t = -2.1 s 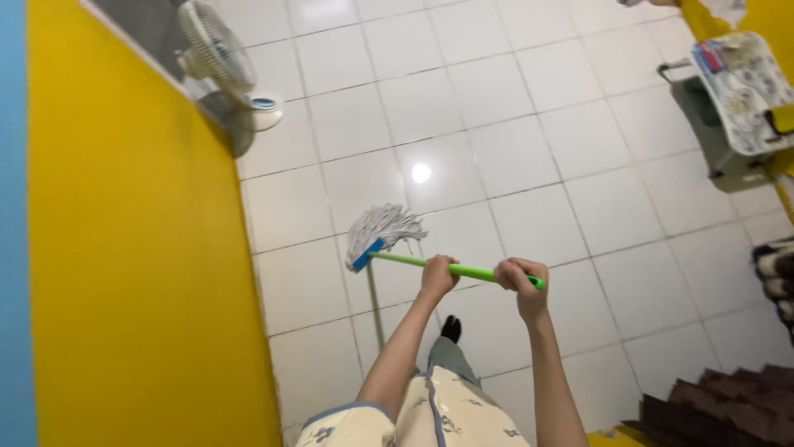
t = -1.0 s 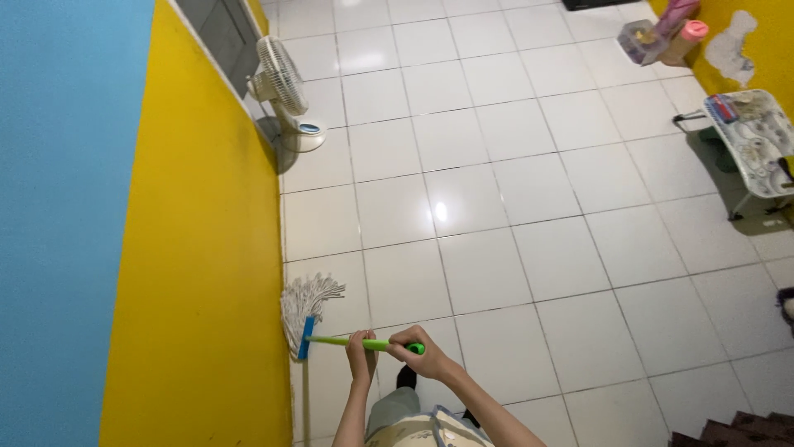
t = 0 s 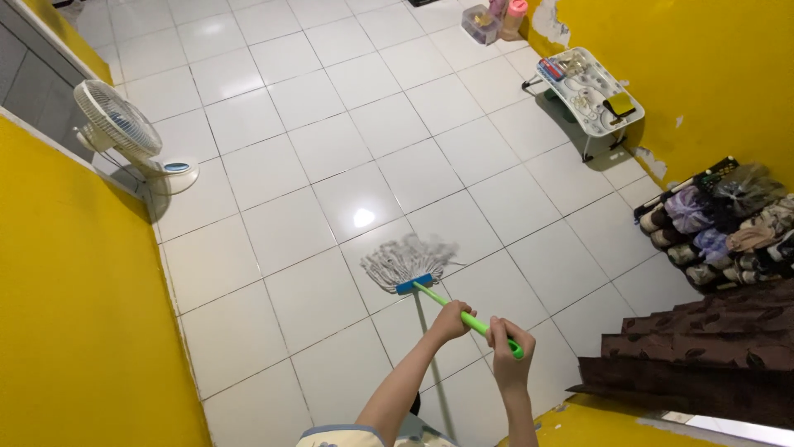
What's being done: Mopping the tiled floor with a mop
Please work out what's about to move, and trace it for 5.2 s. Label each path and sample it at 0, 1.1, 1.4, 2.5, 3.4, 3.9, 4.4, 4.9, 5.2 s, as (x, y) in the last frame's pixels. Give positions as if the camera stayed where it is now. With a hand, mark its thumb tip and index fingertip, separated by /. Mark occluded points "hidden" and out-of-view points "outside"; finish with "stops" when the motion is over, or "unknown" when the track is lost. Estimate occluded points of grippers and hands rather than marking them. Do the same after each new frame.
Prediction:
string mop with green handle: (418, 286) outside outside (429, 376) outside outside (471, 401) (397, 409) outside
left hand: (476, 313)/(468, 324) (272, 428)/(275, 422) (264, 434)/(269, 444) (499, 397)/(494, 400) outside (375, 434)/(375, 445) (535, 439)/(530, 441) (488, 432)/(486, 433) (385, 433)/(388, 429)
right hand: (494, 319)/(497, 349) (237, 433)/(253, 446) outside (520, 435)/outside outside outside outside outside outside

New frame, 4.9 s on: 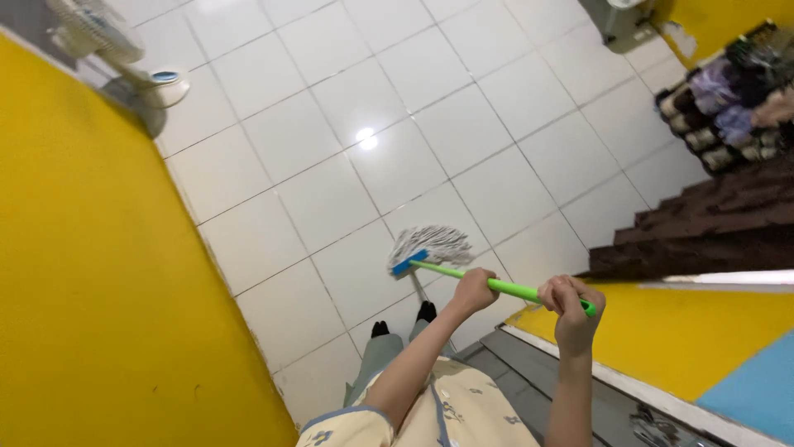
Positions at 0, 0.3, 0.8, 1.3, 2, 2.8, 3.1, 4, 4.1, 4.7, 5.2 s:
string mop with green handle: (414, 262) (313, 315) (230, 389) (284, 326) (442, 193) (230, 299) (192, 320) (298, 197) (332, 172) (387, 131) (231, 212)
left hand: (498, 287)/(495, 288) (404, 293)/(406, 290) (303, 333)/(306, 346) (360, 283)/(364, 296) (512, 225)/(506, 233) (315, 260)/(319, 264) (273, 280)/(279, 293) (381, 197)/(383, 211) (415, 182)/(412, 196) (459, 170)/(451, 183) (327, 197)/(331, 196)
right hand: (553, 278)/(555, 314) (416, 277)/(427, 295) (286, 344)/(306, 352) (360, 277)/(378, 290) (556, 213)/(549, 244) (304, 249)/(318, 262) (252, 294)/(273, 302) (399, 180)/(411, 198) (434, 156)/(440, 178) (466, 136)/(472, 160) (312, 152)/(325, 166)

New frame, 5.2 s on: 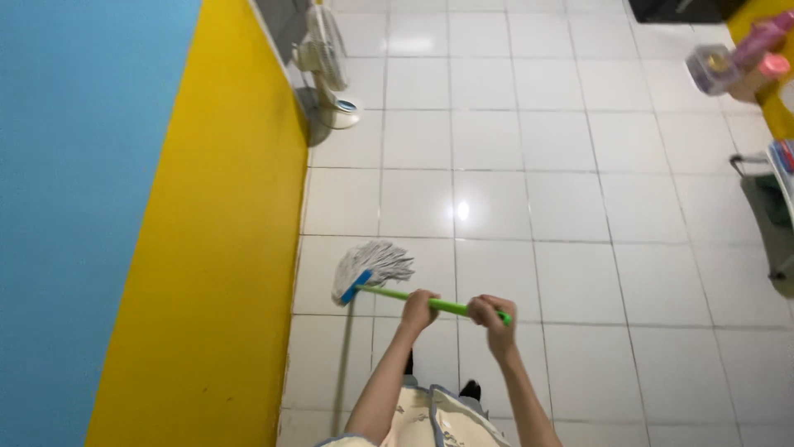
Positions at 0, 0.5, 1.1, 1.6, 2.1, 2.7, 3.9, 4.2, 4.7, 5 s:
string mop with green handle: (360, 287) (297, 288) (422, 242) (563, 217) (453, 206) (312, 206) (570, 161) (574, 159) (473, 150) (374, 148)
left hand: (437, 304)/(441, 304) (355, 297)/(353, 311) (482, 268)/(479, 279) (607, 279)/(597, 286) (518, 248)/(515, 256) (369, 235)/(366, 247) (617, 223)/(606, 232) (617, 217)/(606, 227) (536, 203)/(533, 206) (435, 192)/(438, 192)
right hand: (473, 300)/(479, 321) (359, 315)/(375, 328) (532, 262)/(537, 285) (675, 267)/(668, 294) (580, 220)/(582, 247) (380, 227)/(392, 244) (683, 181)/(677, 205) (680, 181)/(673, 207) (602, 149)/(607, 172) (474, 145)/(476, 159)

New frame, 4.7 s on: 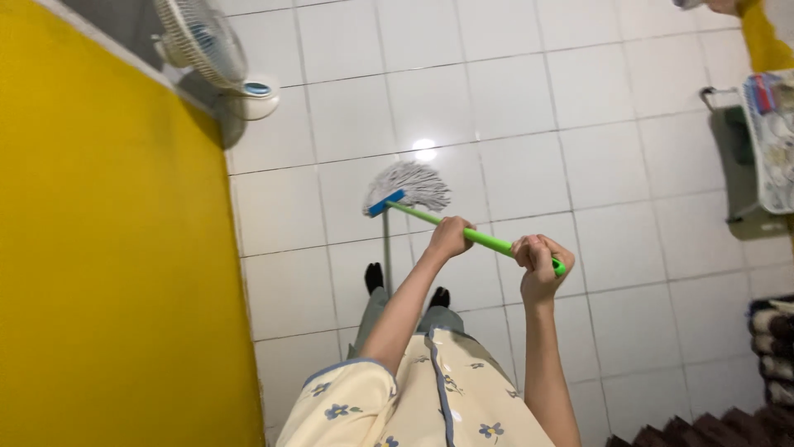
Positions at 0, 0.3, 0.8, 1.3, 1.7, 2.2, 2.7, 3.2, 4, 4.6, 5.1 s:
string mop with green handle: (391, 204) (272, 213) (206, 207) (292, 189) (447, 124) (451, 121) (283, 133) (184, 130) (385, 69) (434, 67) (272, 63)
left hand: (475, 236)/(473, 239) (364, 230)/(367, 228) (290, 222)/(290, 236) (373, 194)/(375, 205) (515, 171)/(511, 180) (517, 188)/(517, 188) (375, 165)/(377, 164) (269, 156)/(272, 171) (458, 121)/(460, 122) (508, 126)/(511, 126) (354, 84)/(357, 94)
right hand: (530, 238)/(536, 269) (383, 224)/(386, 244) (273, 243)/(297, 257) (379, 183)/(394, 206) (561, 148)/(557, 179) (584, 152)/(581, 185) (379, 128)/(386, 149) (243, 152)/(272, 160) (489, 52)/(488, 79) (564, 43)/(567, 79) (350, 28)/(357, 54)

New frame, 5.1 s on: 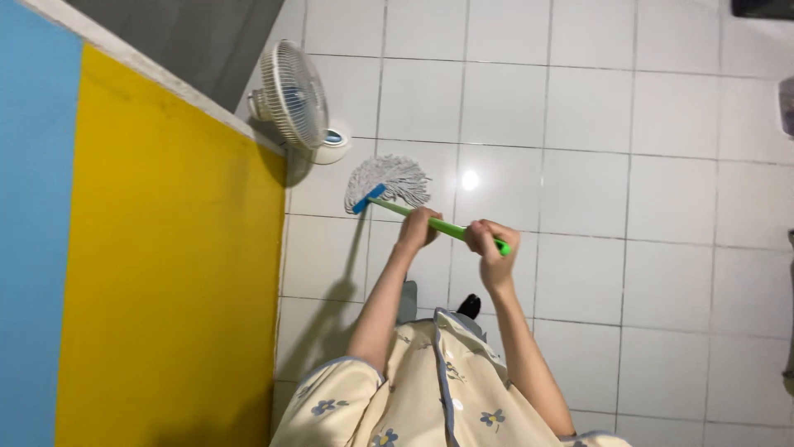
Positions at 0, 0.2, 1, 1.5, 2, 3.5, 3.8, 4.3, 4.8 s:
string mop with green handle: (373, 200) (317, 184) (294, 182) (276, 180) (355, 213) (410, 133) (389, 108) (419, 113) (581, 129)
left hand: (444, 212)/(444, 218) (386, 206)/(385, 215) (375, 215)/(367, 229) (360, 214)/(356, 228) (436, 226)/(438, 240) (459, 182)/(453, 191) (435, 162)/(424, 174) (461, 163)/(454, 177) (619, 197)/(608, 203)
right hand: (472, 223)/(474, 252) (395, 216)/(398, 240) (374, 244)/(385, 267) (358, 247)/(371, 267) (470, 250)/(481, 276) (492, 187)/(495, 219) (456, 166)/(466, 194) (509, 167)/(517, 194) (752, 199)/(740, 233)

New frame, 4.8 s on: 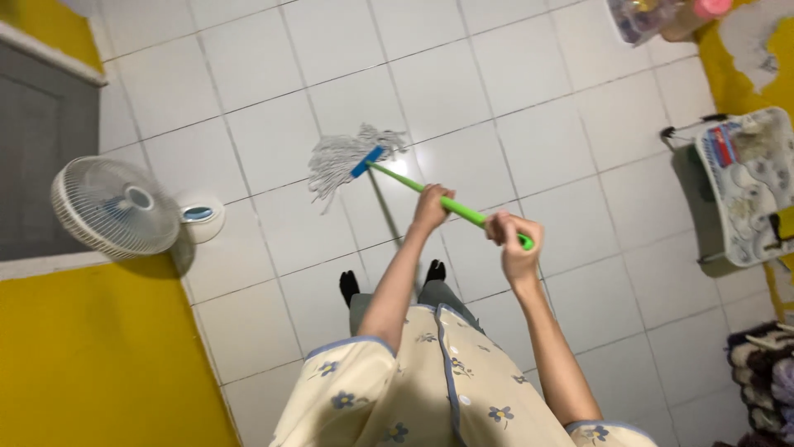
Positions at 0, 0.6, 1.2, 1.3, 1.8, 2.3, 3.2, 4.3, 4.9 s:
string mop with green handle: (371, 164) (424, 180) (245, 226) (224, 231) (213, 247) (337, 194) (510, 150) (361, 245) (577, 173)
left hand: (456, 194)/(451, 202) (504, 211)/(501, 218) (338, 215)/(340, 219) (311, 220)/(314, 229) (311, 229)/(312, 241) (424, 188)/(423, 203) (581, 194)/(573, 204) (426, 228)/(428, 242) (638, 219)/(626, 228)
right hand: (499, 210)/(499, 247) (570, 228)/(569, 266) (336, 229)/(350, 252) (310, 243)/(321, 260) (303, 257)/(328, 271) (471, 190)/(494, 213) (690, 201)/(685, 242) (487, 251)/(503, 275) (765, 253)/(752, 291)

